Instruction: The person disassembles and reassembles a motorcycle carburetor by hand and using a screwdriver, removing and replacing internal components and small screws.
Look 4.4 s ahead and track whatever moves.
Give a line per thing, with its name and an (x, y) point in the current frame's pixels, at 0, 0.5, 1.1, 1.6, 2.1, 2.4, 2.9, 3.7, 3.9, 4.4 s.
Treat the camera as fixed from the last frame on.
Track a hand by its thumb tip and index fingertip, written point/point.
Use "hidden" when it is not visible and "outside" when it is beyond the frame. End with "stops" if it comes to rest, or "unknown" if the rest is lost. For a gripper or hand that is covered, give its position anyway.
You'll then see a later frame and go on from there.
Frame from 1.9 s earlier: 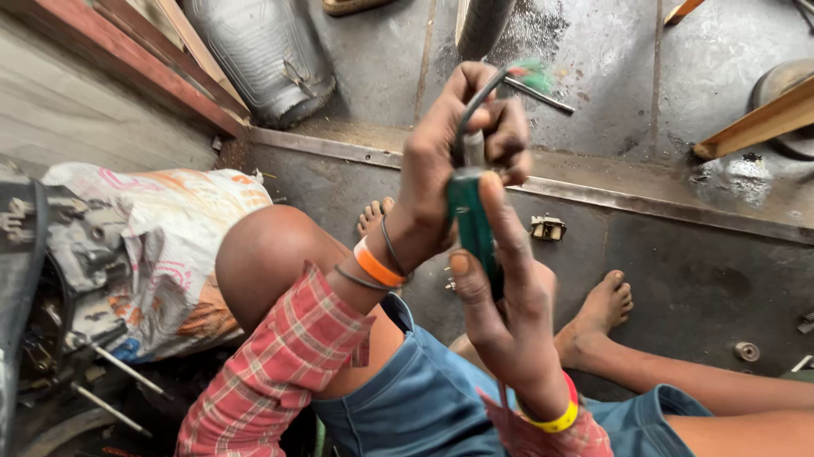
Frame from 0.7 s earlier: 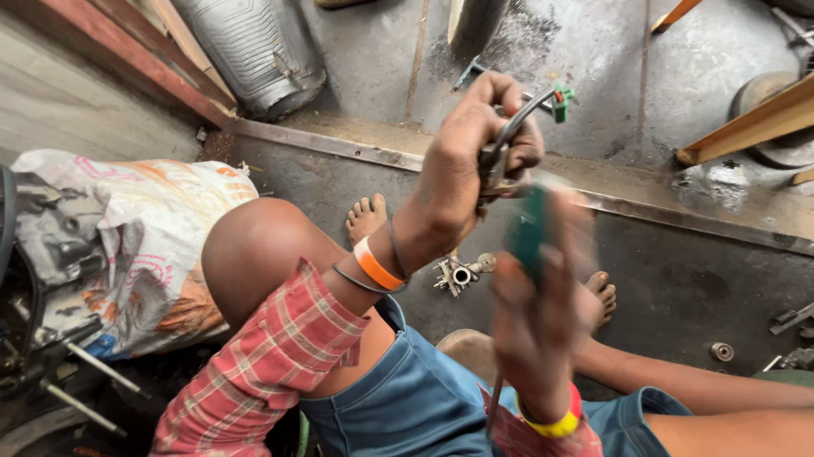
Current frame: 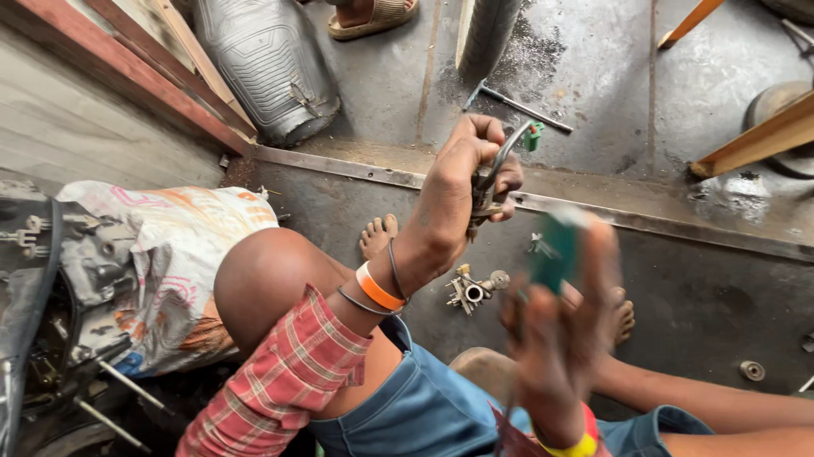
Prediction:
green-handled screwdriver: (551, 267) (529, 281) (559, 262) (521, 258) (520, 255) (533, 260) (530, 274) (592, 235) (651, 274) (500, 223)
choke solenoid with cable and green connector: (483, 197) (462, 198) (457, 206) (481, 227) (489, 225) (495, 227) (500, 247) (439, 164) (430, 153) (441, 156)
left hand: (483, 147)/(491, 143) (458, 131)/(480, 151) (450, 133)/(466, 168) (460, 153)/(500, 198) (484, 164)/(503, 194) (490, 168)/(508, 207) (504, 224)/(494, 257) (429, 129)/(455, 162) (429, 123)/(447, 149) (432, 128)/(454, 146)
right hand: (524, 289)/(575, 223) (514, 312)/(562, 236) (539, 274)/(564, 214) (473, 261)/(492, 230) (467, 258)/(499, 229) (474, 258)/(502, 215) (510, 266)/(510, 227) (567, 239)/(607, 196) (536, 233)/(584, 186) (489, 248)/(539, 181)

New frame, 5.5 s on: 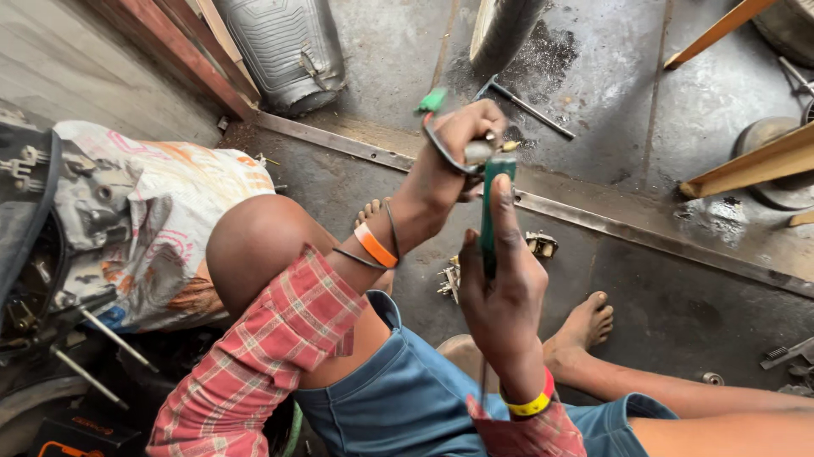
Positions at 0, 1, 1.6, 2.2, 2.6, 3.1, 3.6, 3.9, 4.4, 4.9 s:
green-handled screwdriver: (491, 222) (597, 262) (554, 234) (520, 192) (564, 239) (624, 206) (616, 212) (633, 229) (680, 243) (654, 253)
choke solenoid with cable and green connector: (480, 152) (488, 180) (496, 173) (471, 205) (522, 230) (584, 204) (589, 193) (599, 211) (542, 168) (537, 186)
left hand: (506, 141)/(504, 156) (500, 152)/(503, 167) (486, 92)/(509, 155) (461, 108)/(511, 188) (528, 159)/(550, 241) (584, 177)/(613, 170) (589, 175)/(613, 182) (601, 164)/(613, 188) (545, 109)/(559, 142) (537, 132)/(557, 150)
right hand: (480, 244)/(519, 193) (513, 241)/(563, 192) (526, 238)/(605, 199) (496, 206)/(507, 147) (540, 267)/(534, 225) (577, 222)/(583, 185) (586, 225)/(585, 201) (581, 242)/(584, 214) (621, 252)/(618, 208) (597, 254)/(600, 221)

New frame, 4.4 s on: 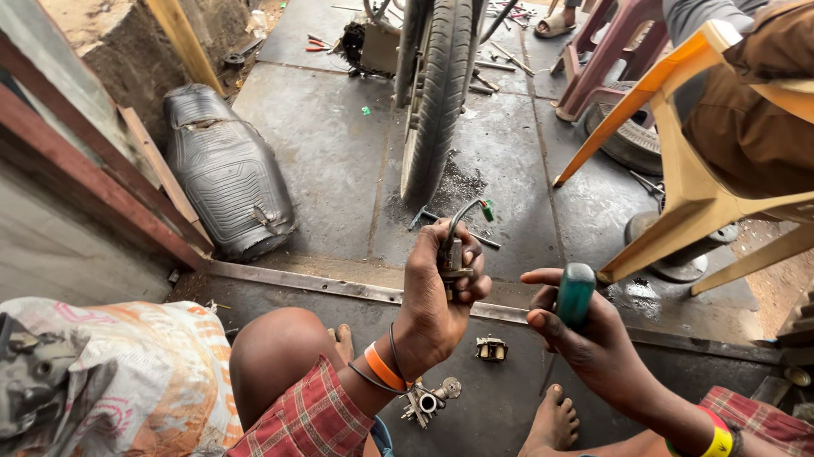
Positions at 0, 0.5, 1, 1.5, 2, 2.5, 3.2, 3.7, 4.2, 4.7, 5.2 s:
green-handled screwdriver: (574, 302) (559, 313) (519, 343) (513, 364) (507, 346) (511, 342) (553, 297) (545, 306) (512, 334) (504, 340) (678, 298)
choke solenoid with cable and green connector: (454, 263) (458, 276) (490, 284) (485, 289) (489, 285) (488, 281) (480, 262) (489, 264) (486, 277) (495, 269) (465, 241)
left hand: (445, 220)/(461, 242) (446, 235)/(465, 246) (470, 235)/(498, 275) (455, 242)/(480, 277) (470, 239)/(492, 279) (471, 241)/(499, 277) (453, 231)/(477, 261) (472, 239)/(481, 258) (482, 248)/(491, 256) (477, 234)/(505, 255) (448, 206)/(479, 230)
right hand: (533, 318)/(524, 282) (518, 324)/(514, 295) (509, 340)/(505, 307) (504, 346)/(507, 331) (505, 352)/(500, 324) (499, 333)/(500, 312) (508, 291)/(514, 281) (505, 293)/(512, 279) (483, 322)/(493, 302) (486, 318)/(493, 302) (639, 294)/(653, 271)

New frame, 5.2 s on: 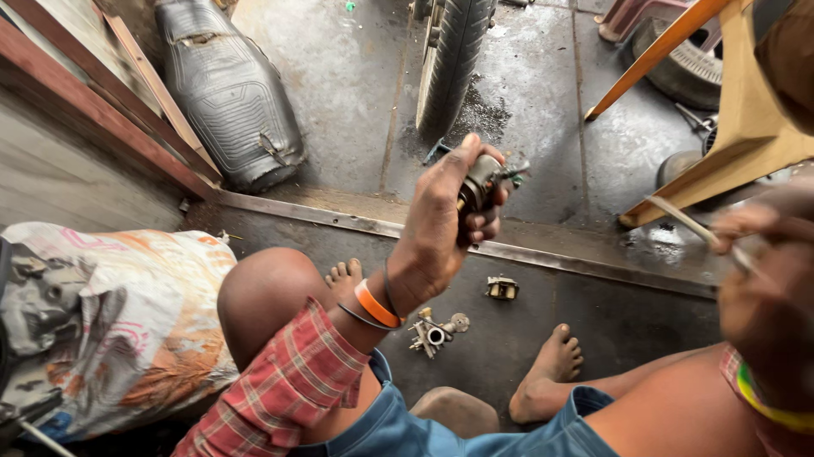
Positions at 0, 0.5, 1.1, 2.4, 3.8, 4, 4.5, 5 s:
green-handled screwdriver: (725, 248) (567, 220) (647, 237) (544, 224) (618, 247) (537, 232) (660, 262) (583, 236)
choke solenoid with cable and green connector: (480, 182) (481, 170) (470, 160) (478, 177) (473, 168) (473, 172) (476, 173) (464, 172)
left hand: (463, 140)/(497, 169) (457, 127)/(500, 159) (446, 128)/(479, 157) (459, 137)/(488, 161) (452, 137)/(484, 161) (456, 136)/(488, 159) (458, 143)/(487, 165) (445, 134)/(477, 158)
right hand: (677, 243)/(698, 217) (595, 252)/(598, 190) (634, 302)/(634, 234) (583, 276)/(585, 211) (570, 290)/(571, 228) (581, 302)/(575, 246) (608, 302)/(609, 264) (598, 284)/(612, 214)

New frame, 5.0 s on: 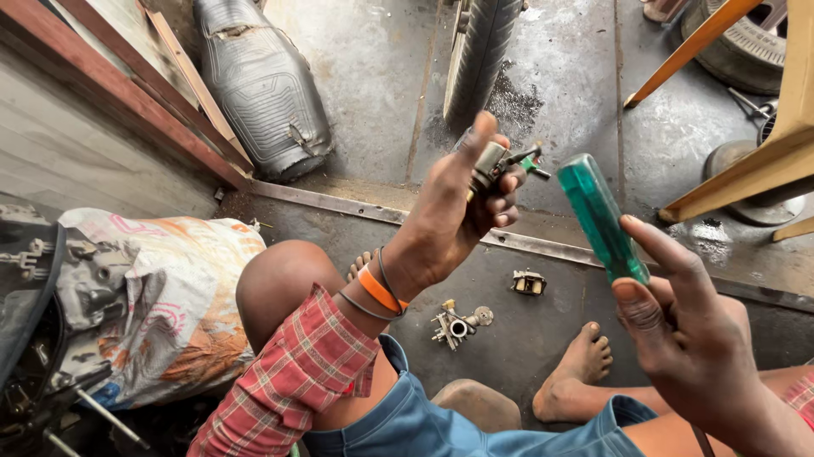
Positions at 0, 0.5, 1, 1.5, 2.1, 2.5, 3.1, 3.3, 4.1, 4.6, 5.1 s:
green-handled screwdriver: (609, 239) (617, 241) (623, 215) (581, 229) (556, 254) (527, 264) (520, 282) (572, 298) (518, 296) (632, 322) (554, 299)
choke solenoid with cable and green connector: (488, 165) (489, 176) (506, 178) (489, 195) (456, 205) (466, 217) (471, 216) (475, 226) (478, 227) stops
left hand: (472, 124)/(503, 151) (467, 129)/(509, 144) (479, 146)/(520, 135) (474, 144)/(522, 177) (445, 129)/(463, 185) (473, 169)/(496, 162) (447, 131)/(483, 160) (446, 126)/(471, 165) (470, 131)/(491, 169) (472, 138)/(494, 175) (466, 132)/(486, 168)
right hand: (621, 290)/(643, 218) (621, 293)/(645, 223) (638, 265)/(640, 205) (597, 275)/(592, 215) (593, 290)/(562, 242) (563, 283)/(515, 274) (535, 321)/(528, 267) (548, 339)/(575, 267) (572, 344)/(553, 287) (600, 351)/(600, 280) (568, 332)/(557, 278)

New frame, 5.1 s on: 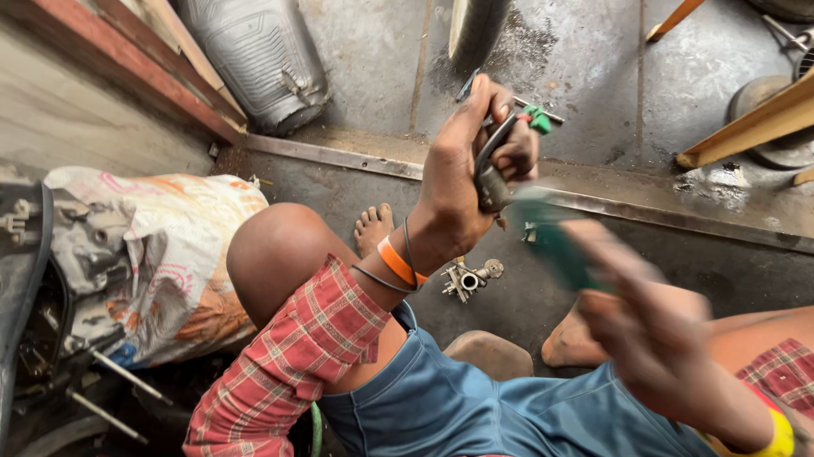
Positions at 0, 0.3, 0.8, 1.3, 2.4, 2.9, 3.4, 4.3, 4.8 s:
green-handled screwdriver: (568, 258) (557, 249) (526, 248) (620, 223) (605, 200) (592, 204) (653, 175) (554, 256) (514, 281)
choke solenoid with cable and green connector: (491, 189) (480, 190) (482, 183) (473, 188) (508, 245) (520, 233) (501, 224) (481, 175) (485, 196)
left hand: (474, 75)/(497, 117) (466, 85)/(484, 121) (466, 84)/(488, 129) (444, 88)/(485, 121) (515, 144)/(539, 192) (532, 158)/(535, 186) (518, 226)/(519, 213) (494, 192)/(486, 171) (484, 199)/(487, 182)
right hand: (583, 291)/(572, 236) (581, 292)/(571, 227) (560, 290)/(547, 225) (649, 251)/(605, 213) (561, 236)/(586, 205) (561, 240)/(557, 221) (621, 189)/(620, 176) (546, 266)/(546, 254) (511, 273)/(506, 272)

